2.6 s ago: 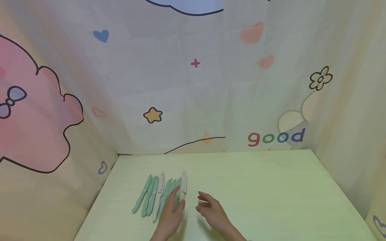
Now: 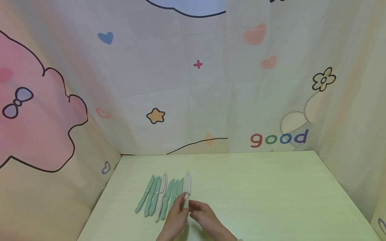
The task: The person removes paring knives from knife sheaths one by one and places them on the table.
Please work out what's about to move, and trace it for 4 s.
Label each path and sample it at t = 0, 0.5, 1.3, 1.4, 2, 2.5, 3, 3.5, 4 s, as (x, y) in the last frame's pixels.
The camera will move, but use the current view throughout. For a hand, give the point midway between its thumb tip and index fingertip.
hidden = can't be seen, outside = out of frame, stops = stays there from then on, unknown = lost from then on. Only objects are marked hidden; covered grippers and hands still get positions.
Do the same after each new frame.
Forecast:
white-handled paring knife: (187, 199) (189, 199) (189, 200) (189, 200) (191, 200) (194, 201) (199, 200) (203, 199) (207, 198)
white knife sheath: (188, 182) (189, 182) (190, 183) (190, 183) (190, 184) (193, 185) (197, 183) (201, 181) (206, 179)
left hand: (188, 194) (190, 194) (189, 194) (189, 194) (192, 198) (195, 199) (199, 198) (205, 198) (209, 198)
right hand: (191, 202) (192, 201) (194, 201) (194, 201) (196, 200) (199, 200) (202, 198) (206, 198) (209, 198)

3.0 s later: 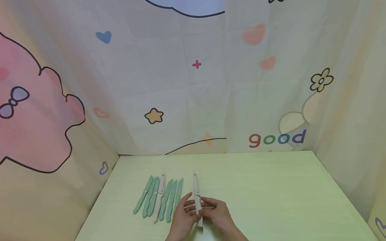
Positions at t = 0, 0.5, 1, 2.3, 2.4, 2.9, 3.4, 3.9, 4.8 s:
white-handled paring knife: (198, 201) (202, 199) (206, 199) (214, 197) (214, 197) (216, 197) (218, 198) stops
white knife sheath: (196, 183) (200, 181) (204, 180) (213, 177) (213, 178) (215, 177) (217, 178) stops
left hand: (197, 198) (203, 199) (208, 199) (216, 197) (216, 197) (217, 198) (219, 199) (220, 200) (217, 197)
right hand: (201, 199) (204, 199) (208, 199) (216, 198) (216, 198) stops

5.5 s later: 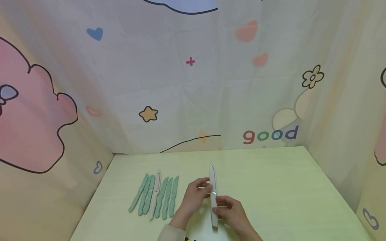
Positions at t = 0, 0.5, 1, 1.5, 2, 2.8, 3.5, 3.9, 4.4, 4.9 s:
left hand: (211, 178) (212, 172) (212, 171) (213, 171) (212, 171) (212, 170) (213, 171) (211, 170) stops
right hand: (213, 198) (212, 198) (212, 199) (213, 199) (212, 200) (212, 200) (213, 200) (212, 202) (212, 203) (211, 206)

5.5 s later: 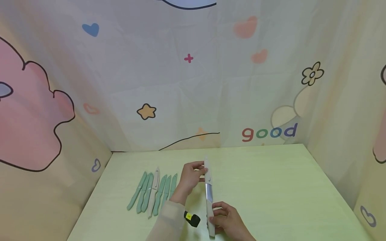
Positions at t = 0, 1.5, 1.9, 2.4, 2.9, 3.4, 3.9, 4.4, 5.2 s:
white knife sheath: (207, 171) (204, 168) (204, 167) (201, 166) (198, 164) (198, 167) (201, 174) (203, 181) (206, 187)
left hand: (207, 163) (204, 160) (204, 159) (202, 157) (198, 156) (198, 159) (201, 165) (203, 171) (206, 176)

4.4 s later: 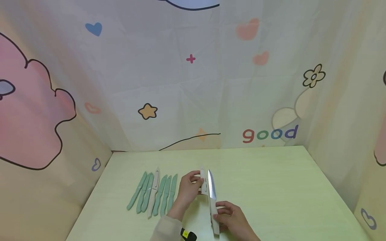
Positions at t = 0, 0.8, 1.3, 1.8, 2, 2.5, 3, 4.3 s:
white-handled paring knife: (213, 203) (215, 201) (215, 200) (215, 199) (216, 199) (216, 197) (216, 195) (214, 192)
white knife sheath: (204, 182) (206, 188) (206, 190) (208, 193) (209, 195) (210, 197) (210, 199) (209, 196)
left hand: (204, 171) (206, 177) (206, 179) (207, 183) (208, 183) (209, 186) stops
right hand: (213, 204) (214, 202) (214, 201) (215, 200) (216, 199) (216, 196) (216, 194) (214, 193)

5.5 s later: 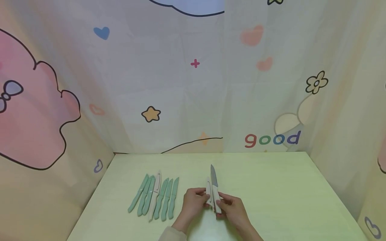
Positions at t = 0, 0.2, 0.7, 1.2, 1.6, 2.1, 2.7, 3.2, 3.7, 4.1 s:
white-handled paring knife: (215, 190) (216, 189) (215, 187) (215, 187) (215, 185) (215, 184) (216, 182) stops
white knife sheath: (209, 191) (209, 190) (209, 187) (209, 186) (209, 185) (210, 184) (211, 182) stops
left hand: (209, 188) (208, 186) (209, 183) (209, 183) (209, 182) (210, 182) (210, 178) stops
right hand: (216, 191) (216, 190) (216, 188) (216, 187) (216, 187) (217, 185) (218, 184) (218, 182) stops

